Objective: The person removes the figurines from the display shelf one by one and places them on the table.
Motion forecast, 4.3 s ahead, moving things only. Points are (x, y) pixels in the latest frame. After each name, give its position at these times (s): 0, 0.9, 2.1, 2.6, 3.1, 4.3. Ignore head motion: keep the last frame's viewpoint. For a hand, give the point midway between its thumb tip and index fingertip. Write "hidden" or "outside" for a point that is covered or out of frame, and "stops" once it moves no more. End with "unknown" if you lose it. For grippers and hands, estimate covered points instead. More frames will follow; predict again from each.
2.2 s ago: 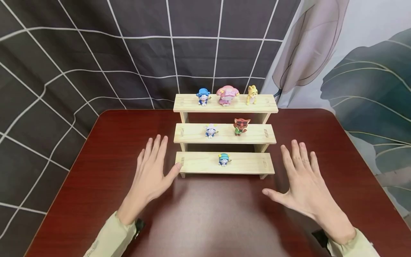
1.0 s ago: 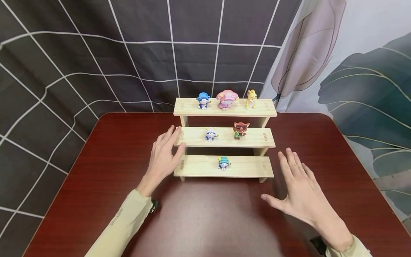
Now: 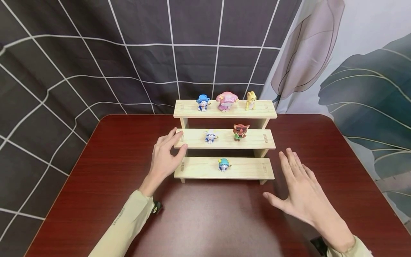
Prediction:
right hand: (276, 174) (284, 134) (271, 103) (266, 99) (259, 97) (255, 99)

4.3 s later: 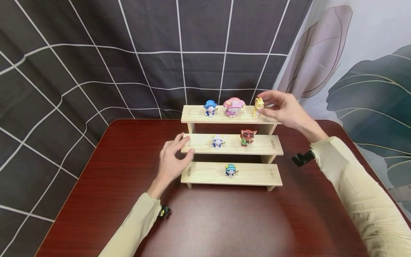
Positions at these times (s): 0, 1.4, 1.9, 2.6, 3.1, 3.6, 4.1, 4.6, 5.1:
yellow rabbit figurine: (258, 106) (261, 111) (259, 115) (252, 129) (243, 145) (237, 155) (229, 166) (223, 175) (215, 184)
right hand: (262, 105) (265, 110) (263, 113) (255, 129) (247, 144) (241, 156) (232, 168) (224, 176) (217, 185)

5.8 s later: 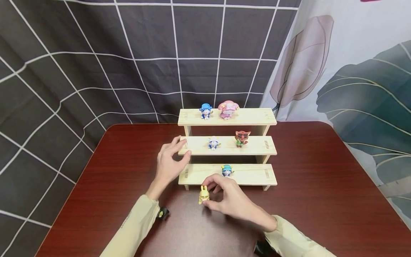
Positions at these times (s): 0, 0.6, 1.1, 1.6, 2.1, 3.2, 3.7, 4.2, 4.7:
yellow rabbit figurine: (204, 195) (198, 203) (195, 208) (193, 208) stops
right hand: (206, 196) (200, 204) (197, 209) (195, 210) (193, 211) (200, 208) (220, 188) (243, 156) (254, 128)

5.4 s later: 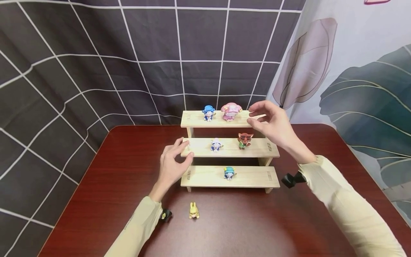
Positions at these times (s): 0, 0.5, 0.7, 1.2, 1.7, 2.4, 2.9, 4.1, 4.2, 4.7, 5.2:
pink hooded figurine: (231, 111) (231, 111) (231, 111) (231, 111) (232, 111) (232, 112) (233, 111) (235, 116) (235, 117) (234, 123) (234, 131)
right hand: (253, 115) (244, 109) (242, 109) (238, 109) (235, 110) (235, 111) (236, 110) (239, 115) (239, 116) (239, 123) (238, 131)

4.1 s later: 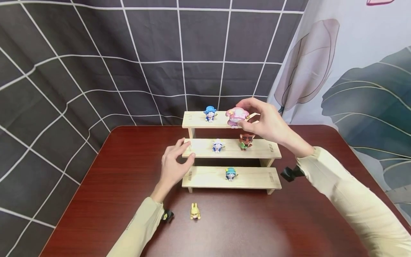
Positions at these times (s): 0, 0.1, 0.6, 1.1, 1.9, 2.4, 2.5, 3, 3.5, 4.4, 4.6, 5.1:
pink hooded figurine: (237, 117) (237, 118) (236, 124) (236, 131) (233, 146) (234, 154) (234, 156) (232, 169) (229, 180) (223, 193) (222, 196) (220, 200)
right hand: (241, 116) (241, 117) (240, 124) (240, 132) (238, 147) (238, 156) (238, 158) (236, 171) (233, 180) (227, 195) (225, 198) (223, 202)

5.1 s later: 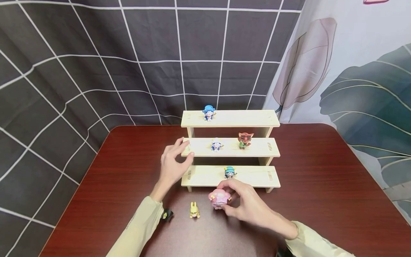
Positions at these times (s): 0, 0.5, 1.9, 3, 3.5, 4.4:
pink hooded figurine: (219, 198) (217, 203) (213, 208) stops
right hand: (222, 200) (221, 205) (216, 211) (215, 213) (215, 212) (221, 210)

